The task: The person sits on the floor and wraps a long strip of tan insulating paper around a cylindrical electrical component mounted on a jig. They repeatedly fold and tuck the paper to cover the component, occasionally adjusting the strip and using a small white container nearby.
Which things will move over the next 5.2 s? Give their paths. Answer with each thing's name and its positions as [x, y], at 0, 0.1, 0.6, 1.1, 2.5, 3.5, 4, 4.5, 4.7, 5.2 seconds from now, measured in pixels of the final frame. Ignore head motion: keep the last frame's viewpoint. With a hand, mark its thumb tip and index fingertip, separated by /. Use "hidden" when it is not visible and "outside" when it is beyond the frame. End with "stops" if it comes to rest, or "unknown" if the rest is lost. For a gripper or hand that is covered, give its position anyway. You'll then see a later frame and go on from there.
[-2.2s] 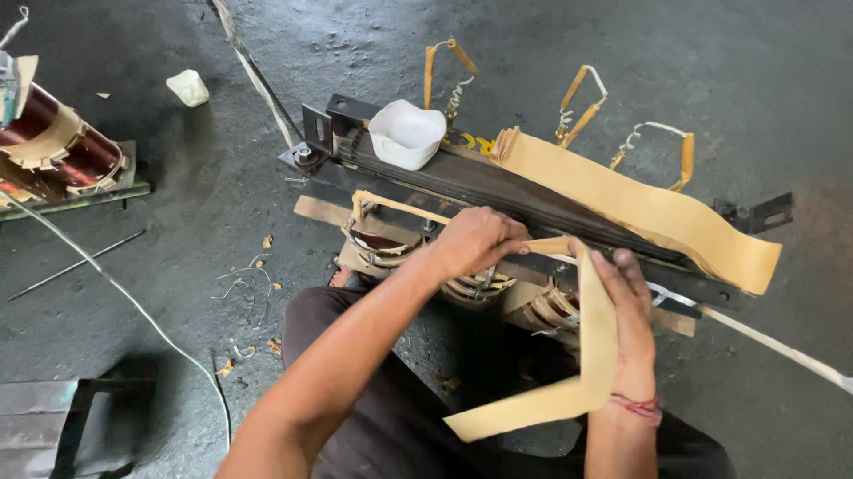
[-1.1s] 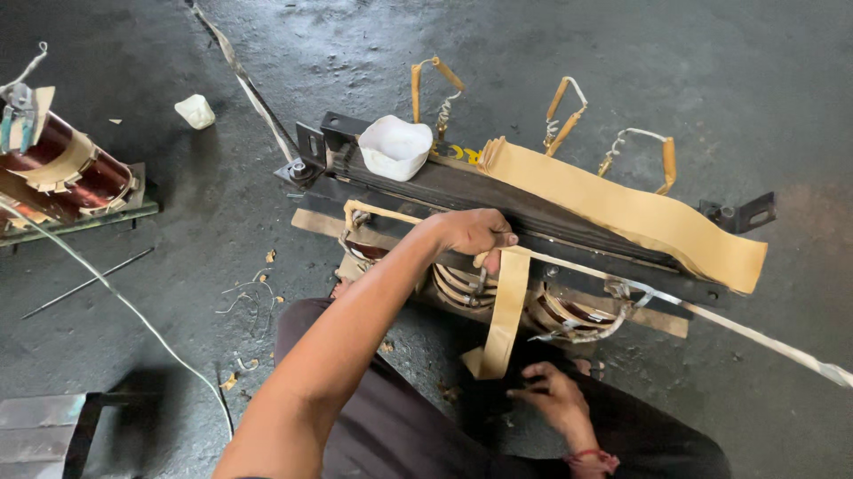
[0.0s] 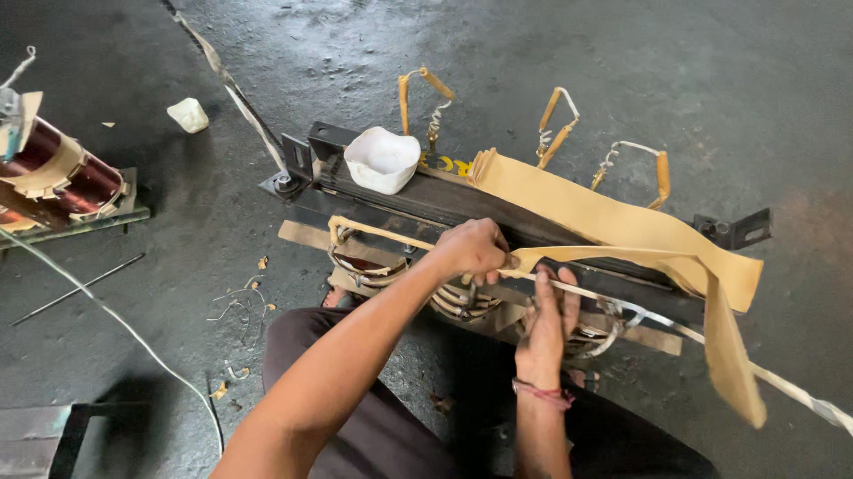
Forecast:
long tan insulating paper strip: [666, 259] [635, 253] [517, 361] [578, 342] [617, 352] [533, 349] [535, 339] [537, 330] [537, 327] [551, 327]
left hand: [512, 262]/[501, 268] [511, 262]/[500, 268] [518, 266]/[501, 269] [518, 271]/[504, 267] [535, 271]/[513, 272] [544, 265]/[547, 233] unknown
right hand: [546, 284]/[559, 273] [524, 282]/[542, 264] [520, 331]/[536, 305] [605, 299]/[578, 301] [610, 334]/[597, 323] [408, 187]/[413, 171] unknown

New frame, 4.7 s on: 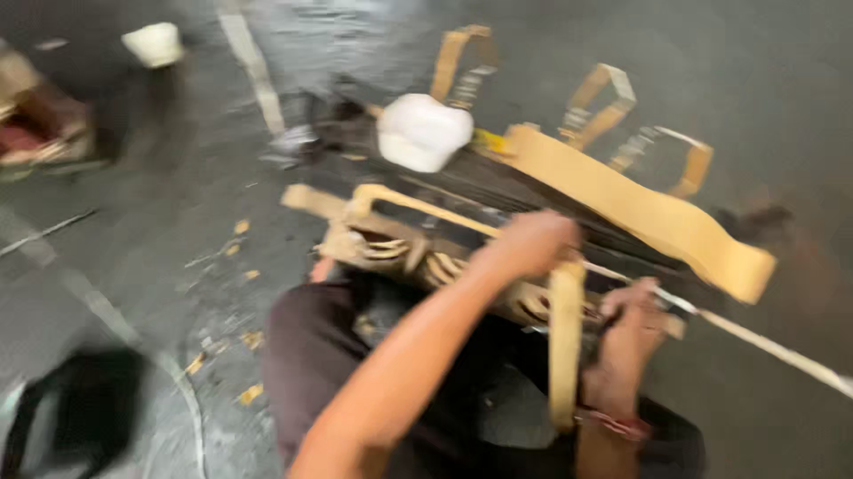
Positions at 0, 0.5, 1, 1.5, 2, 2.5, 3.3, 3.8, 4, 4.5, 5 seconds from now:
long tan insulating paper strip: [565, 339] [587, 345] [579, 351] [573, 356] [597, 355] [646, 258] [701, 338] [639, 335] [703, 372] [635, 315] [680, 284]
left hand: [575, 259]/[570, 246] [591, 271]/[576, 262] [594, 275]/[578, 268] [593, 276]/[579, 271] [594, 292]/[588, 270] [598, 279]/[562, 292] [607, 279]/[579, 283] [628, 314]/[615, 285] [615, 302]/[600, 290] [634, 296]/[599, 289] [634, 293]/[604, 303]
right hand: [647, 276]/[629, 292] [657, 308]/[636, 303] [596, 291]/[598, 288] [595, 288]/[594, 284] [596, 331]/[577, 326] [626, 342]/[623, 338] [697, 376]/[668, 362] [641, 351]/[662, 371] [712, 373]/[705, 368] [622, 332]/[645, 354] [661, 353]/[670, 363]

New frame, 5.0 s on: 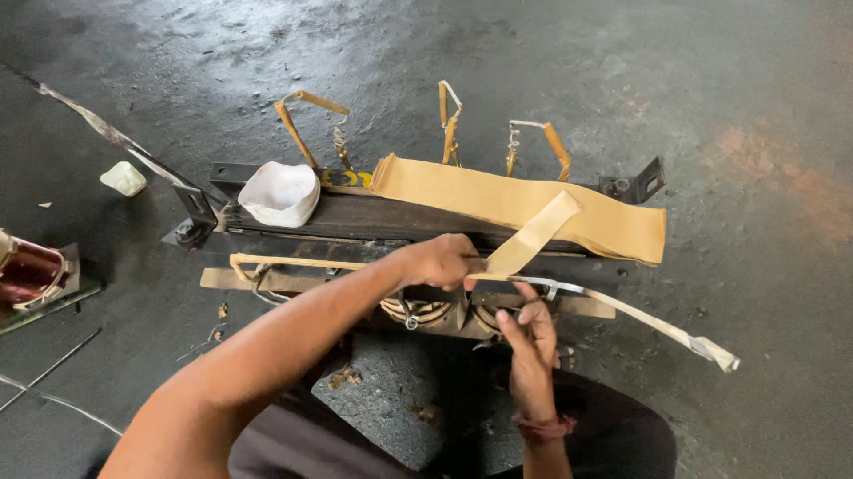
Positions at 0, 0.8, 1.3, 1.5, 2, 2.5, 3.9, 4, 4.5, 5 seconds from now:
long tan insulating paper strip: [526, 242] [549, 248] [521, 294] [533, 297] [561, 278] [525, 282] [535, 281] [530, 287] [544, 285] [561, 263]
left hand: [487, 266]/[466, 284] [506, 272]/[483, 292] [509, 267]/[487, 272] [495, 297]/[507, 263] [522, 265]/[506, 271] [528, 267]/[525, 279] [527, 286]/[526, 285] [542, 275]/[532, 287] [553, 267]/[534, 275] [548, 267]/[536, 267]
right hand: [511, 315]/[523, 322] [531, 325]/[542, 332] [523, 305]/[541, 318] [555, 307]/[575, 318] [496, 304]/[533, 271] [512, 311]/[569, 289] [524, 312]/[572, 304] [514, 307]/[561, 294] [548, 303]/[563, 294] [575, 292]/[594, 292]

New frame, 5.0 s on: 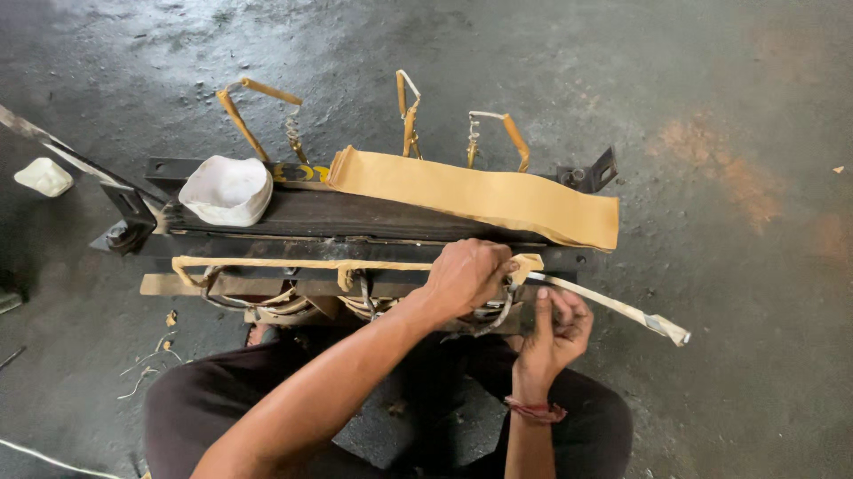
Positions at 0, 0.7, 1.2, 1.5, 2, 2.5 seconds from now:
left hand: [512, 270]/[500, 270] [517, 266]/[509, 265] [510, 264]/[511, 253] [495, 281]/[514, 255] [512, 282]/[503, 275] [511, 273]/[505, 270]
right hand: [539, 294]/[556, 294] [545, 290]/[557, 282] [520, 272]/[526, 267] [519, 262]/[530, 261] [520, 288]/[519, 284] [483, 306]/[512, 277]

